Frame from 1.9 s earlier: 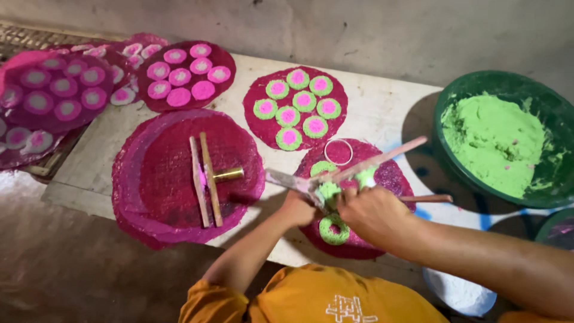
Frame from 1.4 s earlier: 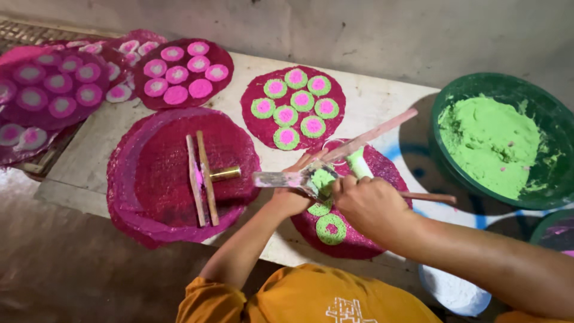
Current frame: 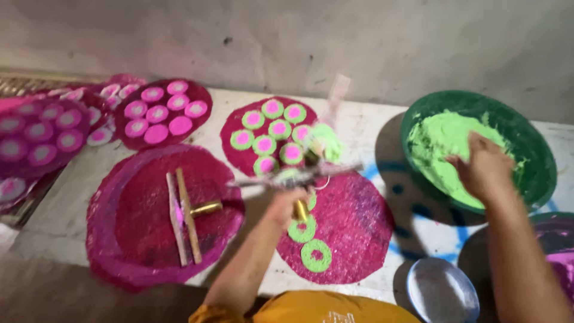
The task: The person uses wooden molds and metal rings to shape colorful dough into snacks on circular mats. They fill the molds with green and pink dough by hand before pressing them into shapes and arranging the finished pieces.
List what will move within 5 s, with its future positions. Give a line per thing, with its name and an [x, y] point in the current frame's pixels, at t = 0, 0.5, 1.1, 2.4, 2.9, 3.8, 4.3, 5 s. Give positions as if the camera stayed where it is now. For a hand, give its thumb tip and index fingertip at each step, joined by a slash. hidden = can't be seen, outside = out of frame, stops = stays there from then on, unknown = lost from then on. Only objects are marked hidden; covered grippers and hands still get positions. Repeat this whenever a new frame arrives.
wooden press mold with brass tube: [296, 180] [312, 226] [308, 231] [417, 229] [404, 217] [293, 212] [276, 212] [270, 203]
wooden press plunger: [325, 135] [403, 205] [352, 233] [451, 248] [434, 235] [309, 192] [289, 198] [287, 195]
wooden spatula stick for green dough: [403, 190] [476, 182] stops
thin white shaping ring: [317, 179] [317, 179] [317, 179] [317, 179] [285, 212] [275, 215] stops
left hand: [309, 197]/[313, 189] [334, 254]/[339, 231] [324, 251]/[329, 235] [277, 239]/[267, 232] [274, 247]/[281, 233] [245, 176]/[252, 168] [226, 177]/[238, 176] [230, 169]/[241, 171]
right hand: [442, 159]/[465, 132] [398, 221]/[401, 180] [382, 232]/[379, 201] [396, 294]/[400, 260] [383, 284]/[390, 248] [331, 201]/[329, 229] [302, 199]/[316, 232] [301, 203]/[315, 227]

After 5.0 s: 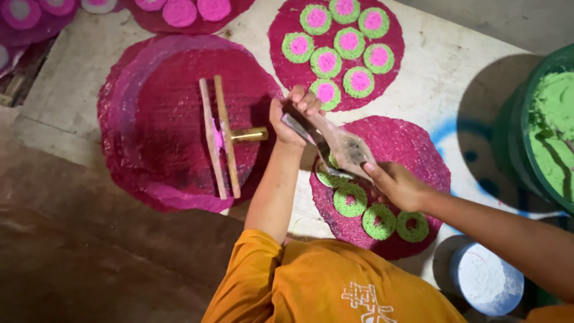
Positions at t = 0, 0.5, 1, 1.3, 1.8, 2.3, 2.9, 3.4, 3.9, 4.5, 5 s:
wooden press mold with brass tube: [325, 154] [348, 137] [395, 144] [429, 164] [444, 175] [455, 173] [382, 169] [349, 141] [353, 132] [359, 131] [391, 100]
wooden press plunger: [350, 149] [374, 134] [432, 152] [471, 174] [484, 186] [494, 187] [409, 159] [367, 131] [378, 128] [380, 129] [411, 111]
thin white shaping ring: [333, 172] [333, 172] [333, 172] [333, 174] [334, 179] [350, 159] [355, 149] stops
left hand: [278, 98]/[294, 105] [309, 97]/[331, 94] [327, 191]/[329, 187] [327, 194]/[327, 190] [328, 198]/[330, 149] [344, 182]/[347, 128] [337, 101]/[377, 94] [302, 81]/[316, 92] [315, 83]/[327, 91] [320, 85]/[330, 94] [356, 153]/[338, 115]
right hand: [369, 164]/[372, 189] [395, 152]/[391, 159] [448, 191]/[399, 181] [479, 220]/[421, 195] [489, 231]/[432, 199] [496, 230]/[441, 201] [433, 182]/[408, 206] [387, 138]/[394, 168] [395, 134]/[397, 154] [397, 134]/[404, 156] [429, 134]/[417, 152]

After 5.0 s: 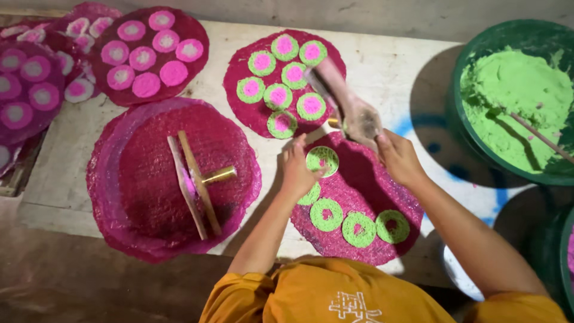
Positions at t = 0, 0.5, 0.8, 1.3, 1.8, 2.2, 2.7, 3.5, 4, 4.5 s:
wooden press mold with brass tube: [341, 112] [438, 158] [461, 177] outside [379, 289] [408, 225] [341, 199] [332, 174] [377, 181] [328, 186]
wooden press plunger: [361, 118] [463, 162] [490, 186] outside outside [522, 220] [366, 145] [363, 114] [449, 132] [370, 149]
wooden spatula stick for green dough: [540, 136] [540, 136] [540, 136] [540, 136] [540, 136] [541, 117] [542, 92] [521, 128] [498, 172] [459, 204]
thin white shaping ring: [322, 161] [347, 150] [369, 146] stops
left hand: [327, 166]/[303, 135] [351, 172]/[336, 127] [390, 187]/[392, 131] [406, 308]/[413, 297] [360, 280]/[368, 261] [413, 244]/[426, 235] [362, 209]/[361, 202] [359, 176]/[357, 178] [417, 180]/[408, 147] [354, 200]/[350, 171]
right hand: [380, 134]/[378, 153] [474, 198]/[430, 200] [477, 227]/[461, 224] outside outside outside outside/[565, 97] [549, 142]/[528, 129] [549, 199]/[519, 179] [484, 240]/[444, 209]

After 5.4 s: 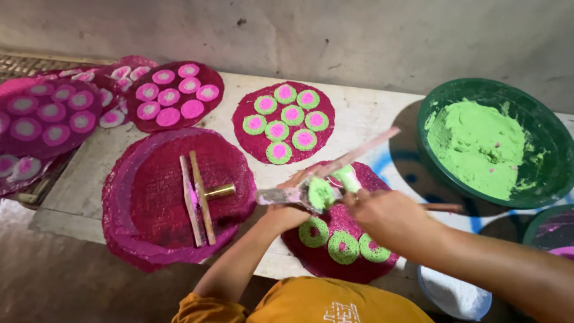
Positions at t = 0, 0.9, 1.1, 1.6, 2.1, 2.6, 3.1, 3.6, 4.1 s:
wooden press mold with brass tube: [305, 196] [271, 175] [284, 168] [302, 161] [350, 198] [323, 244] [344, 211] [478, 229] [501, 257]
wooden press plunger: [345, 163] [291, 127] [306, 111] [318, 108] [408, 157] [387, 265] [392, 214] [536, 257] [562, 293]
wooden spatula stick for green dough: [422, 206] [365, 172] [337, 193] [344, 192] [507, 191] stops
round magenta mesh mat: [341, 223] [341, 223] [341, 223] [341, 223] [341, 223] [341, 223] [341, 223] [338, 228] [350, 213]
left hand: [324, 187]/[319, 170] [302, 160]/[297, 145] [301, 154]/[284, 131] [313, 146]/[296, 124] [357, 219]/[369, 214] [340, 256]/[339, 243] [355, 230]/[363, 212] [375, 188]/[381, 186] [365, 167]/[371, 155]
right hand: [368, 210]/[352, 192] [371, 186]/[366, 169] [342, 203]/[336, 176] [354, 203]/[351, 184] [461, 168]/[482, 127] [379, 272]/[384, 249] [387, 275]/[370, 226] [459, 289]/[455, 256] [469, 315]/[472, 280]

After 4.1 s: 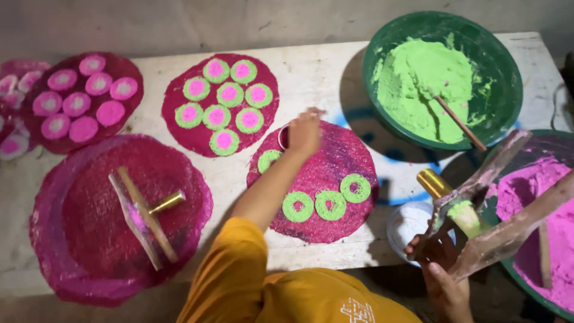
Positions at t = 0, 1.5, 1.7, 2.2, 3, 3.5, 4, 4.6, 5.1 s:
wooden press mold with brass tube: [456, 205] [301, 175] [275, 222] [264, 169] [261, 168] [246, 171] [324, 147] [383, 169] [324, 210]
wooden press plunger: [511, 229] [330, 178] [304, 203] [279, 149] [272, 154] [262, 161] [348, 134] [419, 168] [347, 197]
thin white shaping ring: [291, 137] [291, 137] [291, 137] [291, 137] [291, 137] [291, 137] [262, 179] [309, 204] [309, 211]
round magenta mesh mat: [312, 181] [322, 203] stops
left hand: [316, 132]/[320, 117] [268, 197]/[263, 171] [221, 179]/[249, 159] [206, 140]/[208, 134] [208, 139]/[220, 139] [193, 142]/[207, 143] [276, 182]/[252, 155] [315, 221]/[309, 190] [273, 185]/[297, 169]
right hand: [432, 268]/[431, 231] [335, 226]/[322, 214] [334, 214]/[319, 230] [307, 154]/[310, 178] [289, 154]/[308, 178] [280, 164]/[294, 187] [367, 149]/[352, 175] [436, 198]/[386, 195] [377, 211]/[368, 237]

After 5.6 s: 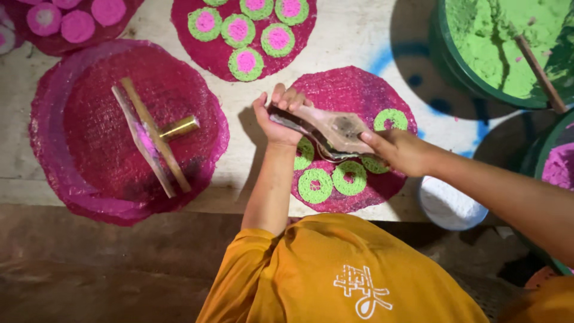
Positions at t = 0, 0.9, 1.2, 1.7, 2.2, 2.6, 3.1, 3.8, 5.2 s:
wooden press mold with brass tube: [321, 144] [321, 144] [377, 121] [452, 136] [477, 142] [495, 148] [430, 138] [373, 242] [302, 132]
wooden press plunger: [341, 130] [341, 133] [406, 116] [484, 135] [511, 146] [529, 157] [460, 150] [466, 288] [329, 74]
wooden spatula stick for green dough: [540, 74] [540, 74] [540, 74] [540, 74] [540, 74] [540, 74] [540, 74] [540, 74] [473, 25]
thin white shaping ring: [334, 148] [334, 148] [334, 148] [338, 145] [352, 133] [365, 109] [372, 115] stops
left hand: [264, 94]/[276, 103] [272, 97]/[284, 106] [332, 125]/[330, 101] [340, 169]/[339, 112] [353, 159]/[350, 96] [367, 129]/[369, 71] [395, 161]/[397, 132] [359, 235]/[382, 226] [315, 143]/[322, 143]
right hand: [366, 134]/[384, 163] [365, 136]/[378, 162] [441, 129]/[442, 156] [502, 174]/[445, 172] [524, 184]/[465, 175] [540, 196]/[481, 177] [453, 205]/[456, 198] [495, 315]/[491, 281] [493, 31]/[484, 23]

